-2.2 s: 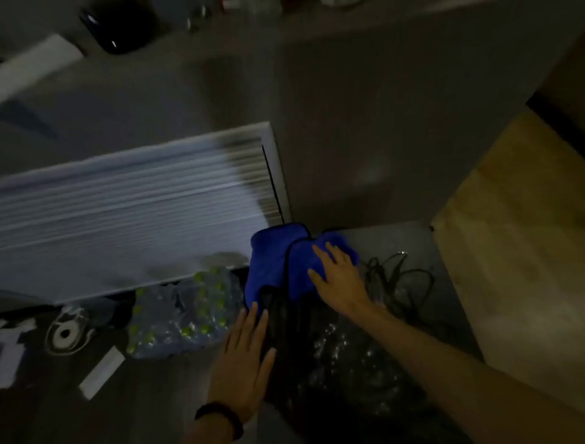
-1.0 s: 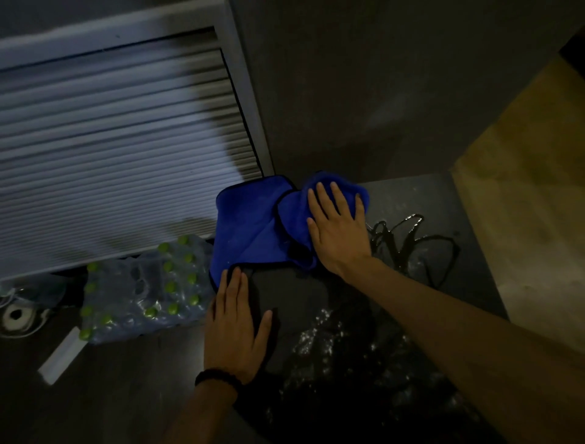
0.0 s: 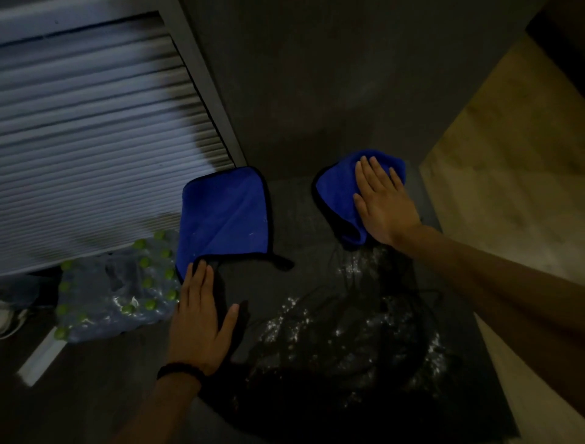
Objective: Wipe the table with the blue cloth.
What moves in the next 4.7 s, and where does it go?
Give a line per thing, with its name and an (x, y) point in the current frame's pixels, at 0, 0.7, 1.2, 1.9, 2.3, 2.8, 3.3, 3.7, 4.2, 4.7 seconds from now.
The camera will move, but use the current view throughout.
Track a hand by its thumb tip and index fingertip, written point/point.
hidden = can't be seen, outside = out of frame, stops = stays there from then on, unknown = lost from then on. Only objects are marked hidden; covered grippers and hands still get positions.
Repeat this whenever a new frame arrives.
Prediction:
blue cloth with black trim and a pale stain: (358, 194) (394, 196) (399, 223) (373, 242) (349, 249) (330, 252) (316, 256) (279, 261) (226, 281) (228, 332)
blue cloth with black trim: (225, 215) (225, 215) (225, 215) (225, 215) (225, 215) (225, 215) (251, 193) (246, 200) (245, 199) (245, 205)
left hand: (235, 299)/(208, 266) (238, 299)/(209, 266) (241, 295)/(209, 271) (229, 295)/(211, 272) (222, 292)/(189, 260) (217, 284)/(195, 257) (230, 222)/(224, 207) (215, 222)/(214, 202) (208, 222)/(214, 200) (215, 236)/(218, 232)
right hand: (355, 193)/(360, 163) (390, 197)/(399, 167) (392, 224)/(401, 194) (361, 242)/(369, 211) (339, 255)/(334, 219) (306, 260)/(320, 225) (291, 267)/(303, 231) (252, 277)/(263, 239) (204, 304)/(207, 262) (214, 362)/(200, 320)

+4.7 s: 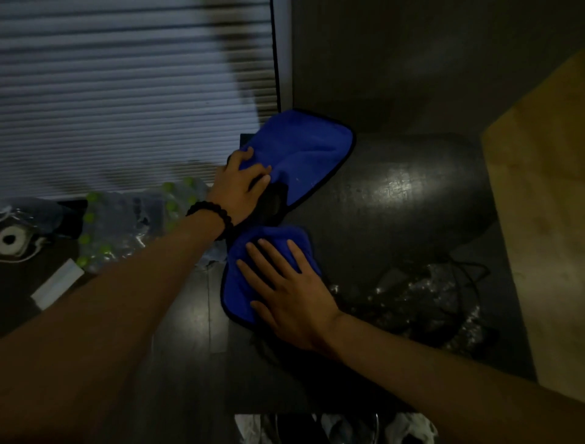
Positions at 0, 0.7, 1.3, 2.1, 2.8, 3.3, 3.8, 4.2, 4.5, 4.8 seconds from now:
blue cloth with black trim and a pale stain: (269, 275) (355, 276) (434, 261) (456, 258) (467, 253) (482, 273) (484, 305) (450, 328) (419, 331) (369, 328)
blue cloth with black trim: (294, 156) (278, 167) stops
left hand: (264, 180)/(265, 178) (266, 204)/(253, 201) (271, 218)/(262, 187) (269, 221)/(261, 192) (267, 222)/(259, 192) (269, 221)/(260, 193) (268, 222)/(259, 194) (265, 220)/(258, 194) (261, 219)/(258, 193) (258, 218)/(256, 194)
right hand: (252, 300)/(243, 258) (340, 299)/(338, 256) (418, 274)/(421, 235) (440, 265)/(442, 229) (454, 263)/(460, 227) (473, 285)/(483, 248) (464, 315)/(477, 277) (430, 339)/(444, 300) (395, 346)/(409, 304) (344, 351)/(357, 306)

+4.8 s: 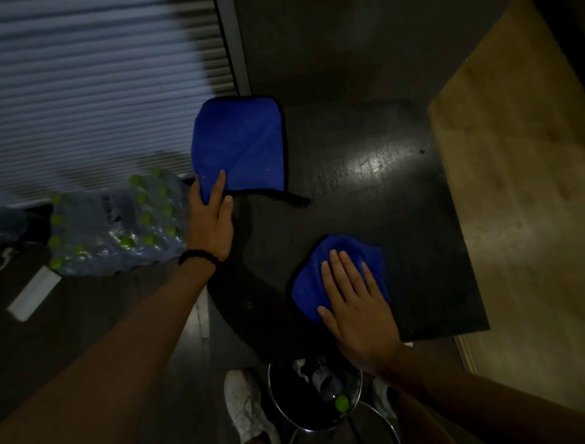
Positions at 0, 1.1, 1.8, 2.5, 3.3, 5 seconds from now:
blue cloth with black trim and a pale stain: (338, 281) (228, 317) (288, 327) (350, 316) (411, 306) (450, 297)
left hand: (225, 193)/(220, 170) (229, 194)/(219, 170) (240, 204)/(222, 170) stops
right hand: (318, 303)/(326, 264) (212, 347)/(189, 318) (292, 358)/(263, 332) (351, 347)/(324, 318) (407, 337)/(382, 304) (474, 339)/(435, 319)

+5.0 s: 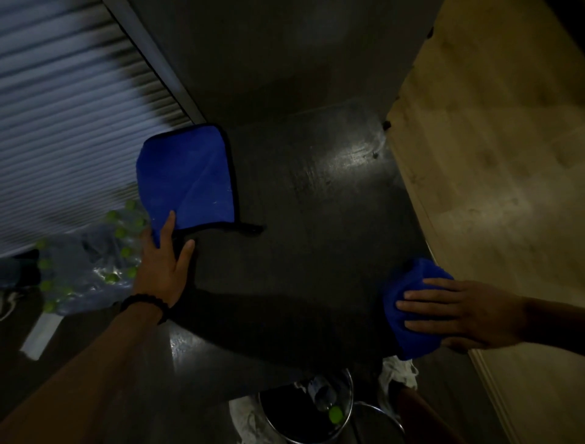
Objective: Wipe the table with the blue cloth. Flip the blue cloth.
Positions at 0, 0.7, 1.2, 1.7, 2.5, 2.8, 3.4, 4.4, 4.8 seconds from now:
blue cloth with black trim and a pale stain: (418, 307) (438, 318) (433, 339) (357, 317) (272, 171) (255, 175) (281, 143) (264, 153) (288, 128)
left hand: (189, 239)/(169, 208) (190, 238)/(169, 208) (192, 239)/(171, 209) (194, 231)/(194, 210) (233, 161)/(245, 146) (230, 163)/(231, 144) (193, 85)/(244, 97) (205, 209)/(202, 133) unknown
right hand: (443, 350)/(404, 331) (453, 346)/(429, 314) (447, 368)/(427, 333) (387, 302)/(351, 304) (270, 128)/(269, 119) (294, 149)/(278, 141) (315, 68)/(295, 28) (347, 129)/(318, 105) (376, 108)/(352, 113)

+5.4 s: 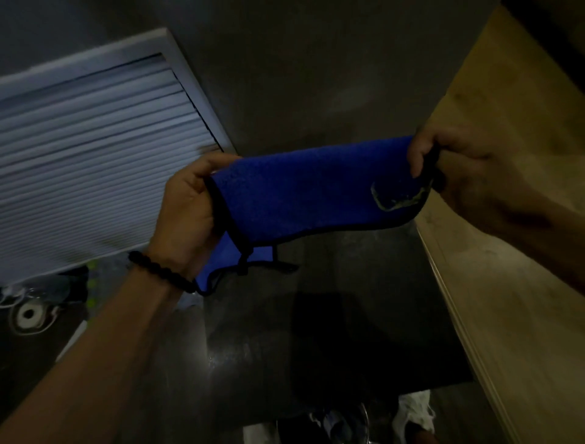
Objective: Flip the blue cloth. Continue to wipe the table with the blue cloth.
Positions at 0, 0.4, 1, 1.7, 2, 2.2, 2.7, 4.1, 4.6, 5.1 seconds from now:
blue cloth with black trim and a pale stain: (320, 192) (318, 196) (348, 229) (334, 177) (328, 184) (342, 197) (329, 195) (301, 208) (296, 219) (265, 202)
blue cloth with black trim: (230, 256) (230, 256) (230, 256) (230, 256) (230, 256) (230, 256) (230, 256) (230, 256) (230, 213) (181, 209)
left hand: (240, 169)/(247, 162) (217, 195)/(231, 183) (342, 249)/(354, 240) (319, 152)/(330, 127) (319, 181)/(310, 146) (317, 191)/(315, 156) (314, 185)/(311, 137) (289, 207)/(296, 193) (231, 223)/(187, 208) (158, 204)/(138, 199)
right hand: (418, 160)/(412, 164) (429, 128)/(413, 150) (348, 185)/(316, 147) (340, 89)/(328, 105) (387, 147)/(343, 182) (365, 149)/(335, 167) (341, 174)/(331, 139) (306, 207)/(305, 193) (297, 207)/(291, 200) (269, 191)/(264, 179)

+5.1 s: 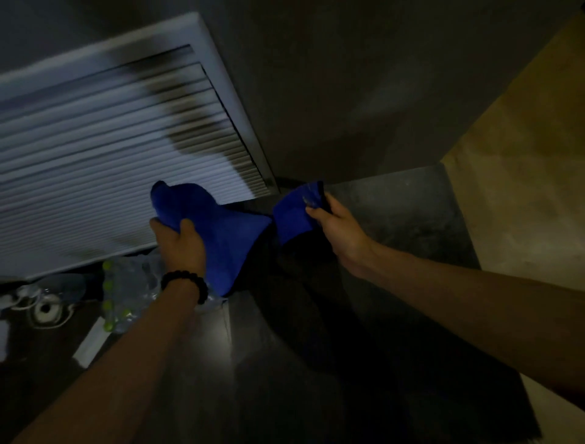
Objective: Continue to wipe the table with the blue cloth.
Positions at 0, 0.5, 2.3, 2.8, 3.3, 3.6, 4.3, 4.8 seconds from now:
blue cloth with black trim and a pale stain: (300, 217) (239, 220) (244, 226) stops
blue cloth with black trim: (212, 233) (122, 220) (385, 251) (366, 243) (367, 239) (358, 246) (325, 217) (351, 212)
left hand: (182, 220)/(159, 212) (91, 221)/(80, 201) (337, 219)/(320, 186) (303, 234)/(297, 212) (212, 270)/(200, 276) (220, 269)/(224, 271) (219, 265)/(220, 264) (220, 266)/(234, 274)
right hand: (307, 208)/(302, 192) (245, 218)/(247, 201) unknown

